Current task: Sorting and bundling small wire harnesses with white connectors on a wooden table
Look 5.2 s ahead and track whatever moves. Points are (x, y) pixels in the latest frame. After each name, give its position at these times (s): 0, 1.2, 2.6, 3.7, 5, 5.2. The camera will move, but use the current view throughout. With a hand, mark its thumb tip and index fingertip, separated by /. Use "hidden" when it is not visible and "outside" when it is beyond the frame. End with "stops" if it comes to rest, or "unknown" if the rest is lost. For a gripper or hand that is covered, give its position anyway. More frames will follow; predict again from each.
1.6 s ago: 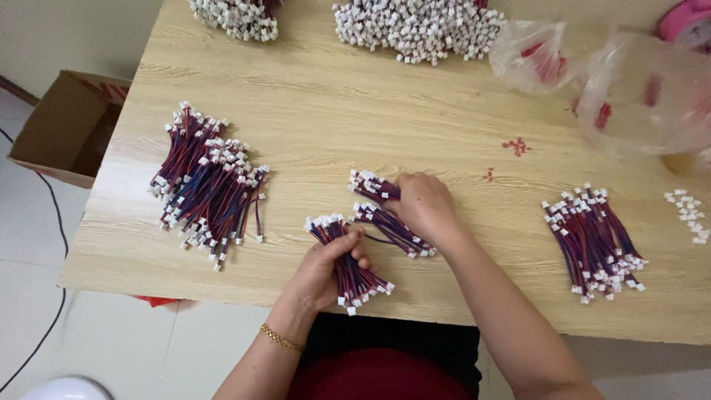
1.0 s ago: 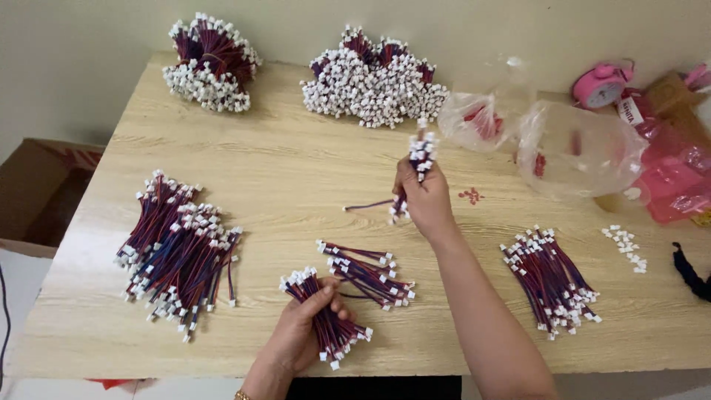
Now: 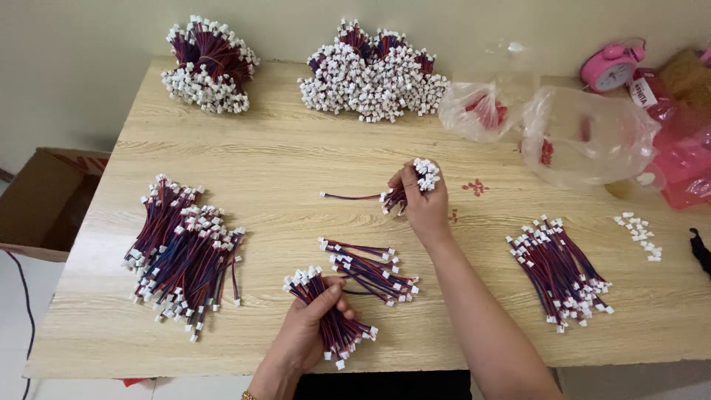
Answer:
large bundle of red and blue wire harnesses: (330, 316) (277, 306) (290, 309) (335, 274) (316, 285) (318, 285)
small bunch of wire harnesses: (370, 271) (370, 271) (385, 214) hidden hidden hidden
single wire harness: (351, 198) (339, 211) hidden hidden hidden hidden
medium bunch of wire harnesses: (558, 273) (558, 273) (558, 273) (558, 273) (381, 242) (375, 243)
left hand: (338, 287)/(340, 285) (275, 276)/(281, 276) (295, 284)/(295, 277) (357, 269)/(363, 263) (325, 261)/(326, 259) (328, 260)/(328, 259)
right hand: (405, 168)/(404, 170) (350, 211)/(357, 210) (370, 205)/(373, 196) (350, 285)/(345, 227) (370, 239)/(401, 214) (380, 247)/(404, 222)

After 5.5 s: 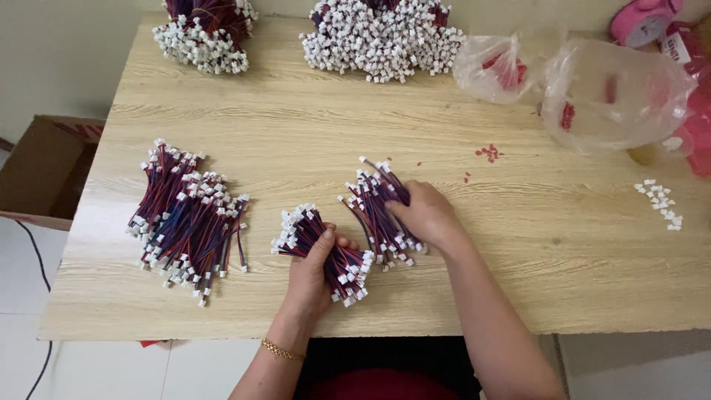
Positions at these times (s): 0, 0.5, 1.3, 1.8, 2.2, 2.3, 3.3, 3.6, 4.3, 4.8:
large bundle of red and blue wire harnesses: (324, 253) (325, 251) (328, 252) (355, 248) (351, 261) (344, 258) (340, 300) (340, 301) (343, 302) (340, 287)
medium bunch of wire harnesses: (380, 213) (395, 217) (395, 217) (395, 217) (395, 217) (395, 217) (380, 216) (401, 212) (407, 202) (408, 199)
small bunch of wire harnesses: hidden (458, 152) (445, 181) (386, 215) (385, 240) hidden hidden hidden hidden hidden
left hand: (337, 230)/(337, 228) (337, 229)/(338, 226) (337, 229)/(336, 228) (385, 244)/(381, 240) (376, 261)/(371, 260) (366, 251)/(359, 242) (353, 280)/(354, 271) (352, 282)/(354, 272) (357, 283)/(358, 273) (361, 271)/(359, 252)
right hand: (384, 210)/(401, 203) (437, 158)/(438, 165) (425, 170)/(434, 159) (375, 213)/(374, 180) (361, 239)/(361, 196) (369, 258)/(378, 182) (380, 219)/(380, 222) (393, 219)/(400, 205) (394, 198)/(410, 170) (398, 190)/(399, 184)

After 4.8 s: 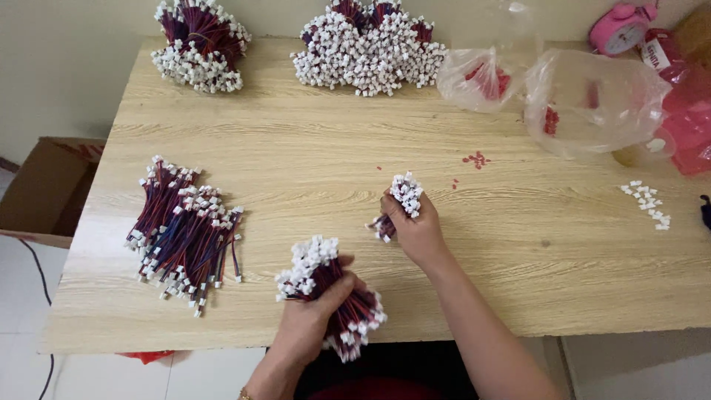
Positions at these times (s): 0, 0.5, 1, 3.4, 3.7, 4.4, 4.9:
large bundle of red and blue wire harnesses: (331, 294) (351, 273) (337, 315) hidden hidden hidden (382, 242)
yellow rubber band: hidden hidden hidden hidden hidden (668, 142) (453, 178)
left hand: (350, 279)/(349, 261) (378, 287)/(356, 242) (359, 307)/(364, 295) unknown
right hand: (386, 200)/(387, 194) (360, 264)/(354, 210) (375, 257)/(362, 210) (627, 158)/(638, 155) (618, 162)/(632, 162) (672, 133)/(682, 123) (469, 172)/(467, 167)

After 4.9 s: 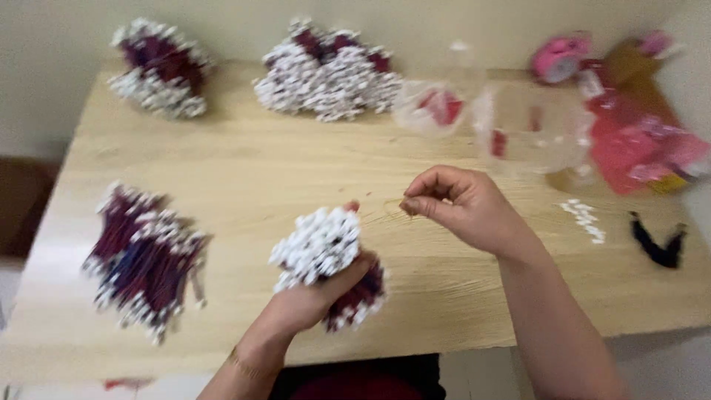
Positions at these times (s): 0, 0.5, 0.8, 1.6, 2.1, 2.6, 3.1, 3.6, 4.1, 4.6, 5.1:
large bundle of red and blue wire harnesses: (334, 268) (308, 270) (301, 269) (293, 244) (292, 241) (309, 244) (312, 250) (335, 248) (328, 259) (321, 278) (273, 214)
yellow rubber band: (398, 208) (332, 242) (311, 243) (252, 248) hidden hidden hidden hidden hidden hidden (246, 211)
left hand: (364, 263)/(348, 212) (328, 273)/(328, 271) (306, 267)/(301, 266) (298, 244)/(298, 227) (300, 251)/(296, 229) (300, 237)/(308, 226) (317, 259)/(312, 242) (326, 288)/(321, 238) (338, 292)/(311, 239) (344, 278)/(343, 243) (215, 195)/(264, 185)
right hand: (411, 203)/(410, 198) (366, 231)/(353, 216) (376, 250)/(359, 241) (363, 329)/(342, 302) (374, 241)/(321, 207) (311, 291)/(322, 215) (297, 274)/(318, 214) (324, 259)/(324, 221) (308, 248)/(303, 212) (260, 245)/(264, 236) (357, 192)/(328, 188)

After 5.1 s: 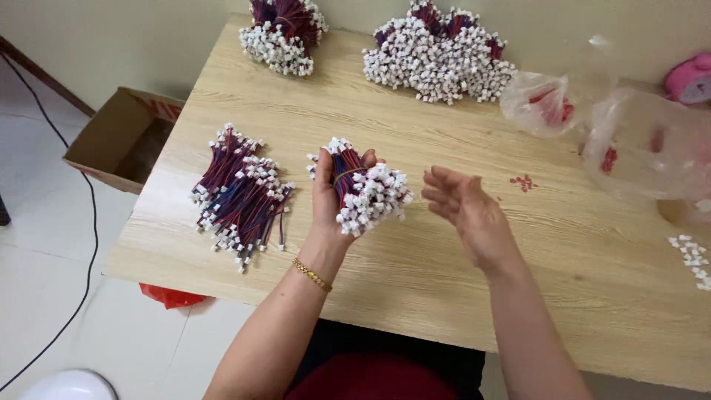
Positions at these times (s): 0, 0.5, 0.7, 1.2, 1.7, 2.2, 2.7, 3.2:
large bundle of red and blue wire harnesses: (355, 186) (376, 190) (400, 172) (451, 13) (452, 25) stops
yellow rubber band: (349, 174) (375, 175) (396, 157) hidden hidden hidden hidden hidden
large loose pile of wire harnesses: (240, 197) (240, 197) (240, 197) (240, 197) (240, 197) (246, 194) (253, 193) (264, 194)
left hand: (325, 154)/(371, 153) (362, 157)/(384, 152) (371, 153)/(389, 154) (387, 184)/(365, 154) (375, 203)/(362, 168) (275, 220)/(218, 171) (280, 231)/(232, 169) (272, 223)/(255, 168)
right hand: (474, 176)/(434, 168) (391, 218)/(423, 169) (434, 176)/(442, 152) outside (417, 232)/(426, 207) (408, 261)/(416, 242) (425, 250)/(429, 229) (442, 188)/(458, 163)

